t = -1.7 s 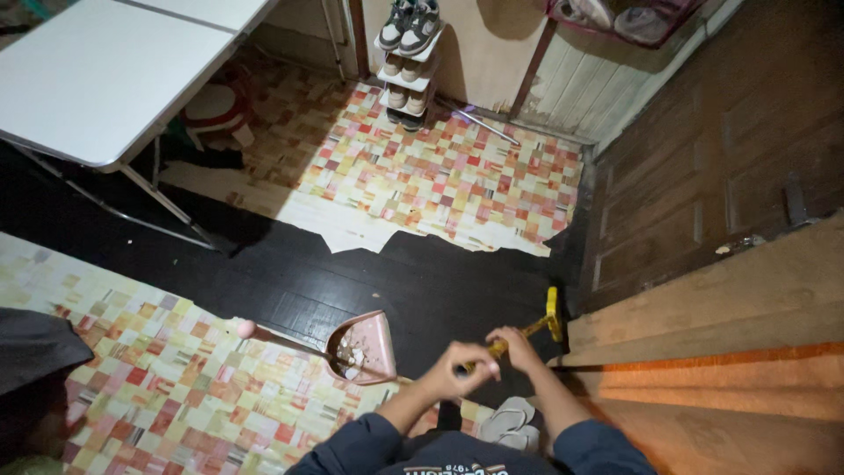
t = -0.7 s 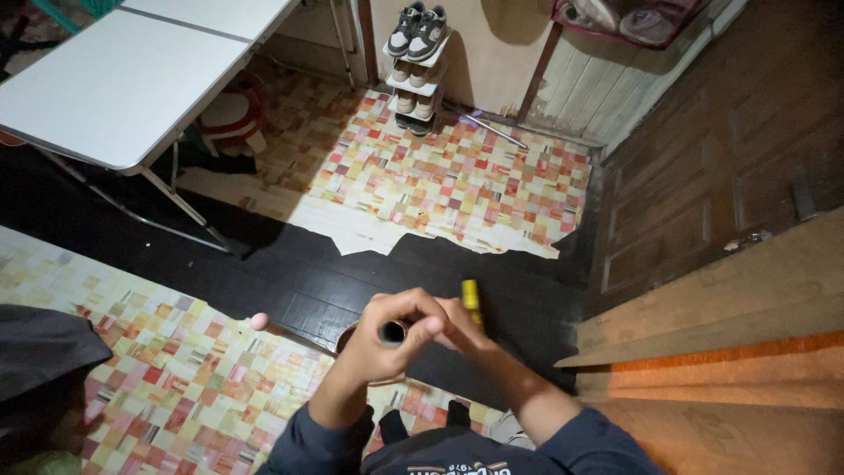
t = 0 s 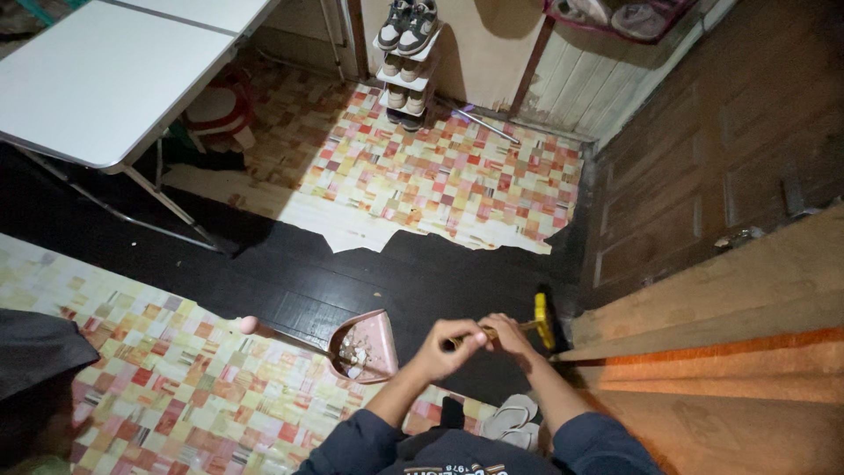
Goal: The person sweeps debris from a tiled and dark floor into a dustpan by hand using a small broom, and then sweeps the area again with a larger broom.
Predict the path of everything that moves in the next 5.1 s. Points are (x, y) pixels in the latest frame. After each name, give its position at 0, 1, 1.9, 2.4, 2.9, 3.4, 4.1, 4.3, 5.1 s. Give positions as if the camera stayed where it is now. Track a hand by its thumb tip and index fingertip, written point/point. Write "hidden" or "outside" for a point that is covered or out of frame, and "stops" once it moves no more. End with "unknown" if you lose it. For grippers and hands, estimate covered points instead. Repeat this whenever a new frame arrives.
yellow long-handled broom: (491, 334) (461, 312) (451, 324) (448, 325) (499, 350) (442, 340) (453, 323) (498, 339) (410, 322)
left hand: (482, 339)/(484, 345) (445, 307)/(446, 318) (505, 338)/(504, 346) (449, 355)/(453, 363) (488, 364)/(491, 370) (427, 337)/(432, 344) (434, 335)/(437, 343) (489, 351)/(492, 358) (454, 309)/(458, 323)
right hand: (479, 336)/(477, 330) (450, 311)/(448, 314) (459, 322)/(433, 325) (436, 325)/(428, 316) (488, 359)/(487, 336) (433, 342)/(435, 347) (448, 322)/(438, 322) (491, 343)/(480, 334) (417, 308)/(393, 309)

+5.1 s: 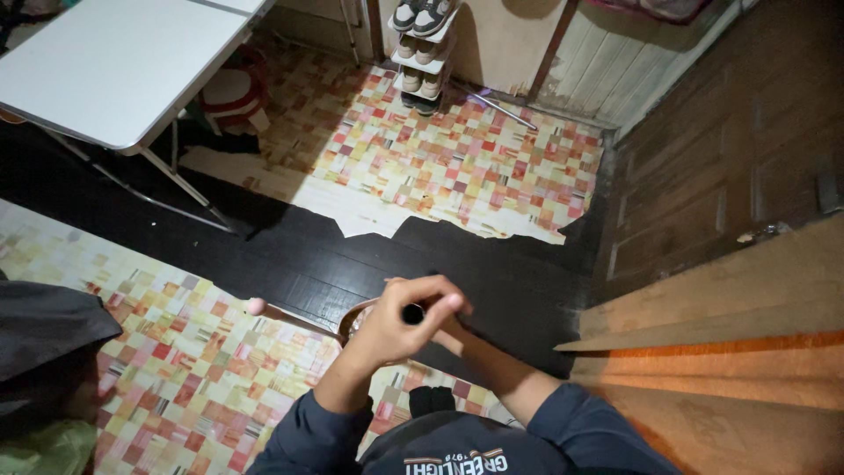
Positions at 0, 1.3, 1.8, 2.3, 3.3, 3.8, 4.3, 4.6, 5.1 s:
yellow long-handled broom: (413, 314) (449, 321) (420, 292) (498, 341) (430, 285) (509, 341) (470, 322) (427, 307) (492, 323)
left hand: (457, 302)/(461, 316) (460, 324)/(465, 330) (474, 366)/(471, 363) (486, 352)/(489, 356) (493, 363)/(491, 358) (500, 352)/(504, 356) (493, 328)/(499, 340) (531, 364)/(527, 363) (483, 335)/(486, 342)
right hand: (421, 300)/(398, 300) (441, 319)/(433, 321) (421, 330)/(399, 320) (488, 337)/(481, 336) (446, 328)/(434, 327) (497, 336)/(491, 333) (457, 325)/(457, 326) (486, 316)/(466, 314) (483, 322)/(477, 321)

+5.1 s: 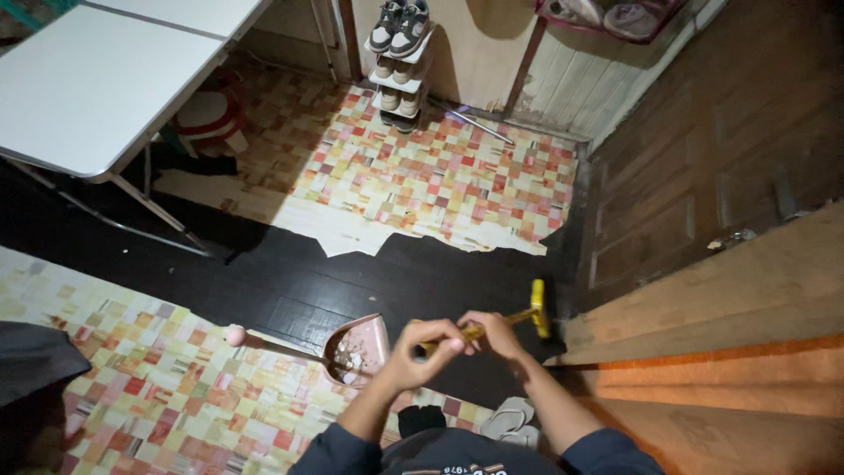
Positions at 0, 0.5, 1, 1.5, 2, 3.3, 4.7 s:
yellow long-handled broom: (472, 331) (475, 339) (398, 308) (451, 326) (483, 343) (470, 333) (407, 357)
left hand: (461, 346)/(465, 352) (461, 345)/(467, 350) (472, 344)/(473, 350) (443, 348)/(447, 354) (474, 359)/(479, 365) (447, 346)/(450, 353) (388, 420)/(399, 402)
right hand: (465, 330)/(458, 328) (463, 340)/(461, 338) (423, 305)/(408, 314) (441, 325)/(436, 325) (475, 346)/(472, 338) (471, 333)/(464, 326) (403, 353)/(391, 344)

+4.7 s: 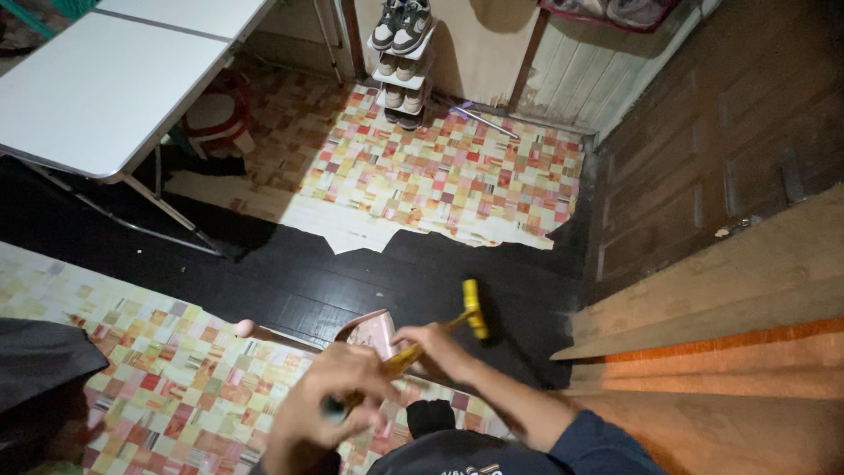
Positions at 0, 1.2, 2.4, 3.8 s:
yellow long-handled broom: (409, 355) (410, 311) (427, 327) (535, 298)
pink long-handled dustpan: (365, 335) (365, 335) (365, 335) (318, 311)
left hand: (386, 416)/(397, 398) (446, 355)/(443, 359) (418, 327)/(423, 334) (270, 291)/(271, 282)
right hand: (406, 352)/(394, 343) (390, 346)/(379, 335) (409, 329)/(405, 323) (523, 280)/(525, 276)

